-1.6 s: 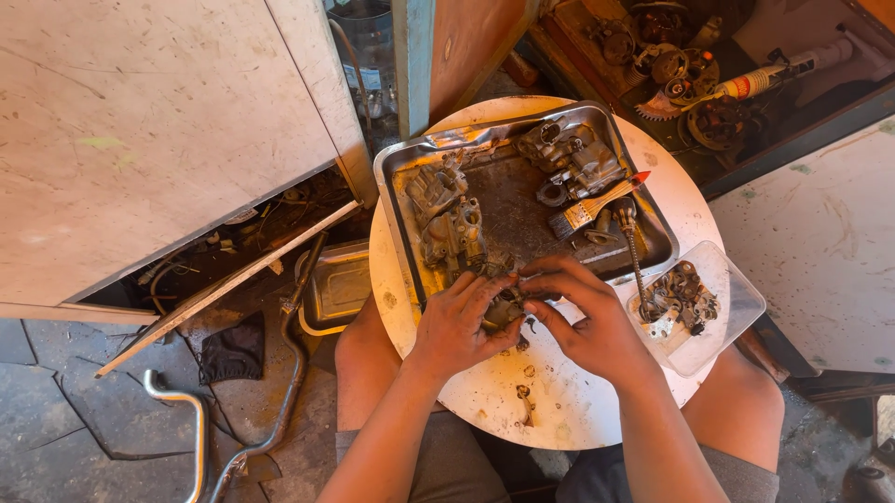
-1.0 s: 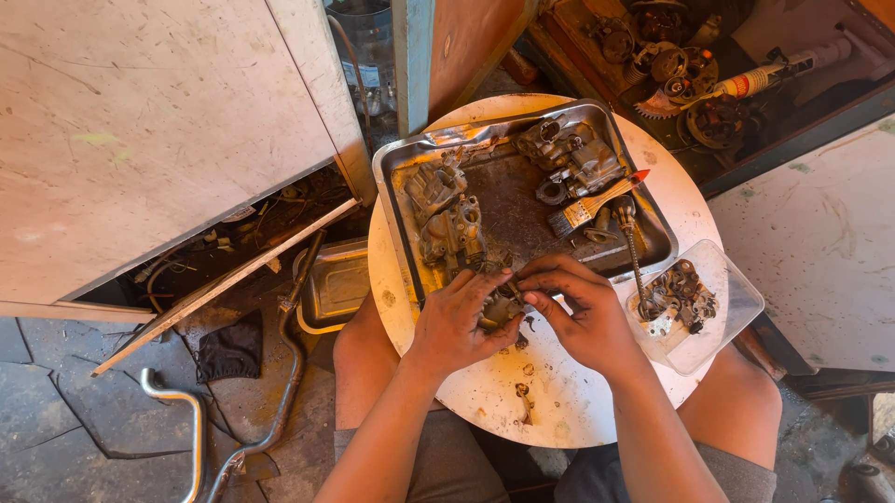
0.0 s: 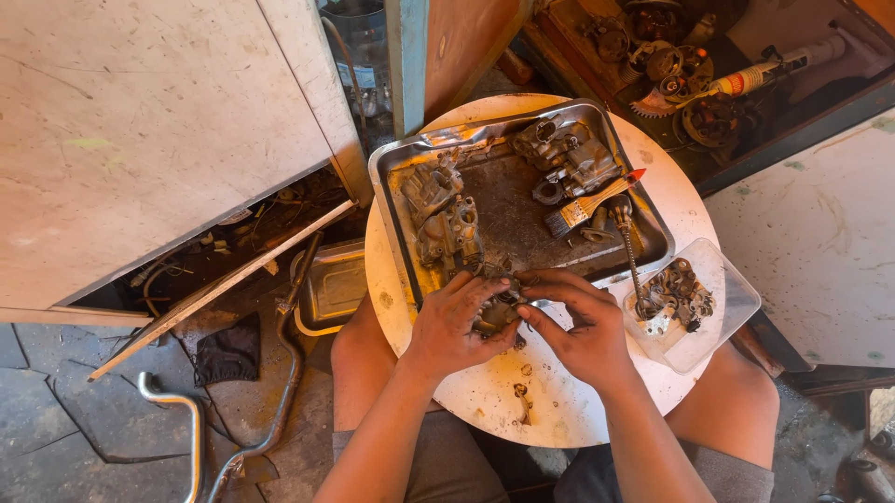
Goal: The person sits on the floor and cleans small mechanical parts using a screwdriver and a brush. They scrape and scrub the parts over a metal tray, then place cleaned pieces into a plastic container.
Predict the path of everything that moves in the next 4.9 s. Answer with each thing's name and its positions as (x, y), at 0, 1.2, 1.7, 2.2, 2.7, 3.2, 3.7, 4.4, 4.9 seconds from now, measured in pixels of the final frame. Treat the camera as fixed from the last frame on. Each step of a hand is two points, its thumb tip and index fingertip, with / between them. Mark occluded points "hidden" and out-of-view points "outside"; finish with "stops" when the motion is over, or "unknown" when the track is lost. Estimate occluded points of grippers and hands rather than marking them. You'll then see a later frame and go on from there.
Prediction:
grimy metal carburetor body: (496, 307) (494, 309) (501, 310) (501, 308) (506, 321) (523, 291) (552, 193) (558, 203) (559, 205)
left hand: (520, 319)/(511, 281) (523, 321)/(500, 298) (517, 313)/(509, 286) (523, 311)/(519, 281) (524, 317)/(518, 284) (546, 304)/(539, 262) (560, 208)/(541, 160) (550, 207)/(558, 176) (558, 219)/(554, 184)
right hand: (519, 306)/(524, 293) (525, 308)/(512, 308) (523, 302)/(523, 311) (526, 308)/(526, 308) (519, 321)/(511, 309) (526, 351)/(544, 266) (528, 230)/(564, 179) (522, 240)/(566, 190) (528, 234)/(568, 186)

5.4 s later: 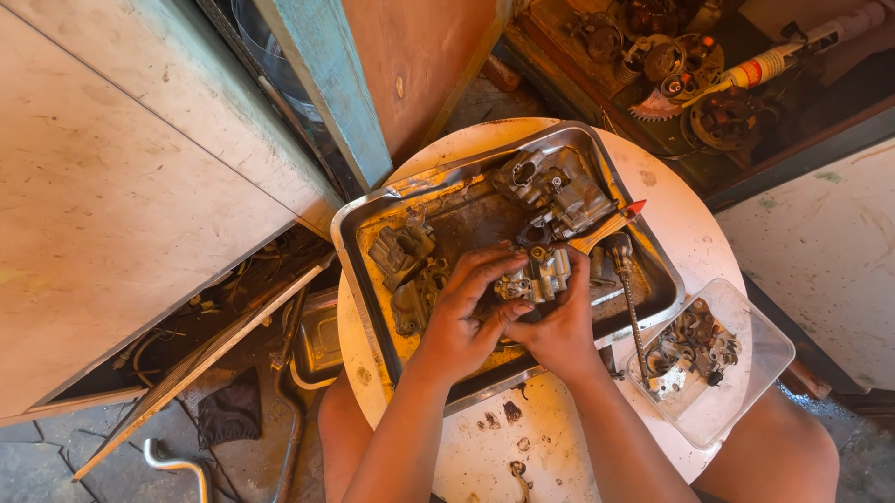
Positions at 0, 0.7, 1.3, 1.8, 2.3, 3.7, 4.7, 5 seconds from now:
left hand: (525, 303)/(518, 261) (524, 298)/(507, 253) (531, 290)/(518, 253) (531, 286)/(508, 246) (533, 286)/(513, 249) (546, 302)/(537, 276) (515, 310)/(516, 263) (510, 304)/(509, 256)

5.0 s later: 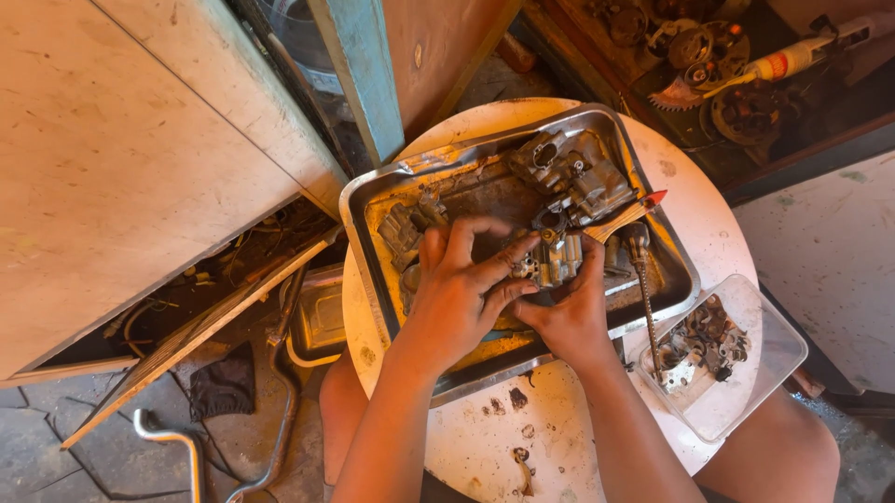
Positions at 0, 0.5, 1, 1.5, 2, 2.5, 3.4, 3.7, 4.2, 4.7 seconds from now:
grimy metal carburetor body: (550, 260) (540, 268) (543, 264) (535, 268) (539, 275) (528, 289) (536, 332) stops
left hand: (532, 291)/(535, 240) (526, 299)/(524, 254) (513, 288)/(531, 252) (510, 280)/(520, 249) (512, 281)/(530, 239) (550, 324)/(524, 257) (555, 353)/(544, 294) (554, 357)/(543, 293) (556, 359)/(547, 296) (560, 362)/(555, 309)
right hand: (517, 294)/(569, 230) (510, 300)/(558, 234) (510, 303)/(561, 232) (506, 311)/(550, 240) (519, 323)/(535, 240) (521, 366)/(533, 255) (551, 354)/(563, 340) (549, 357)/(563, 349) (552, 362)/(558, 343) (551, 358)/(568, 348)

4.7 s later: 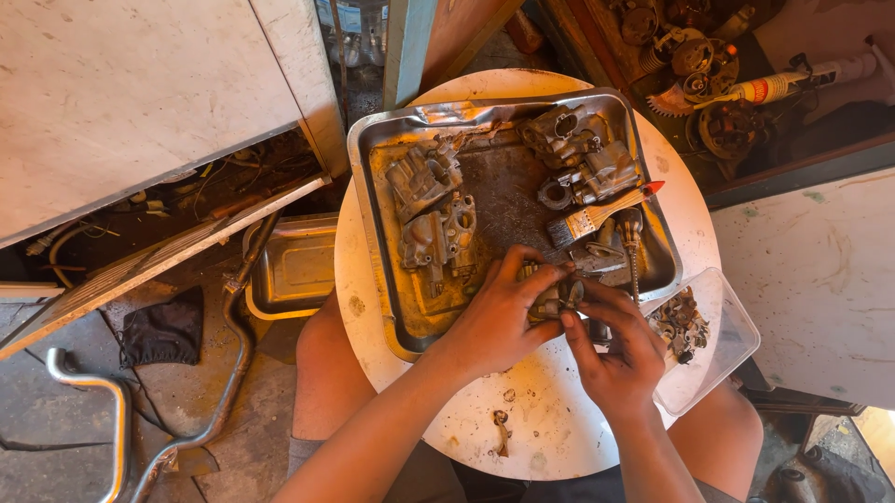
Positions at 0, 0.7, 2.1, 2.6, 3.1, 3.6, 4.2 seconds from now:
long screwdriver with black and yellow handle: (633, 261) (633, 261) (633, 261) (633, 261) (633, 261) (633, 261) (775, 278)
left hand: (566, 324)/(567, 274) (548, 320)/(544, 284) (551, 325)/(551, 295) (552, 329)/(550, 294) (572, 332)/(558, 289) (563, 326)/(556, 296) (568, 326)/(556, 301)
right hand: (565, 317)/(583, 309) (561, 313)/(569, 322) (558, 322)/(564, 298) (555, 322)/(572, 317) (569, 326)/(569, 320) (665, 245)/(671, 233) (821, 278)/outside

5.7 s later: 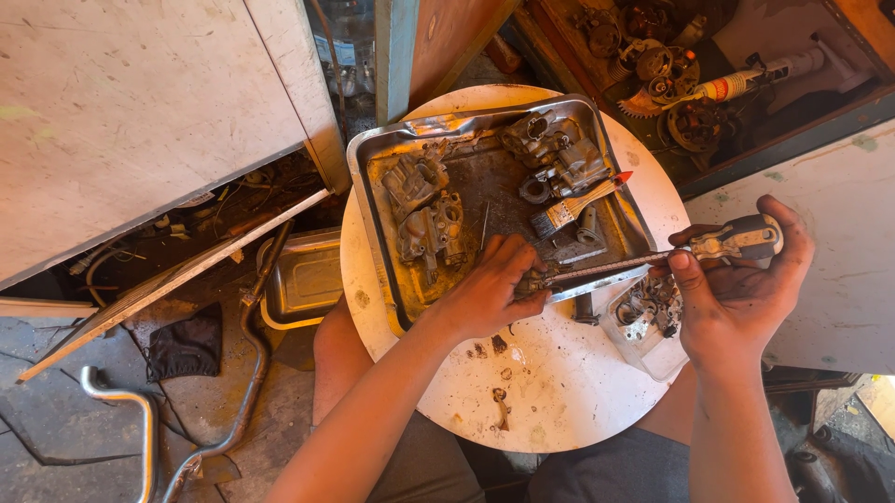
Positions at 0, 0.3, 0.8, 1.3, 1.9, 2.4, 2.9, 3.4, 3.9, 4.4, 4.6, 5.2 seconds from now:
right hand: (682, 248)/(765, 207) (678, 255)/(762, 216) (701, 247)/(800, 221) (684, 258)/(770, 228) (718, 242)/(794, 263) (734, 265)/(798, 270) (774, 262)/(796, 244) (749, 281)/(774, 227) (763, 279)/(779, 245) (763, 282)/(787, 249) (757, 282)/(795, 258) (758, 273)/(805, 284)

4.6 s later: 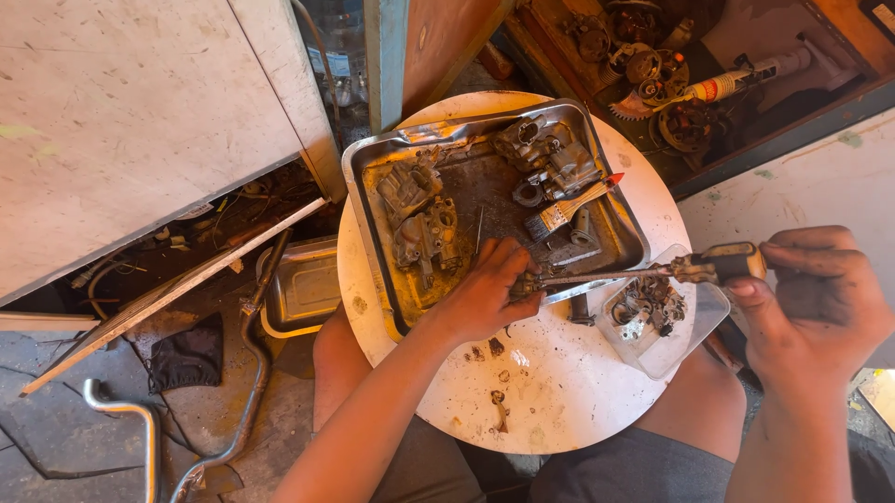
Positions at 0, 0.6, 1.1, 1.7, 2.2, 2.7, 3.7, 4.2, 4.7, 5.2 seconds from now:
long screwdriver with black and yellow handle: (660, 270) (659, 270) (655, 259) (656, 266) (653, 266) (657, 285) (674, 286) (668, 265) (671, 264) (676, 259)
right hand: (741, 277)/(777, 253) (742, 269)/(788, 279) (749, 268)/(762, 259) (750, 270)/(757, 244) (751, 287)/(771, 270) (734, 274)/(779, 311) (704, 285)/(749, 270) (734, 270)/(764, 274) (726, 268)/(745, 227) (734, 273)/(770, 261)

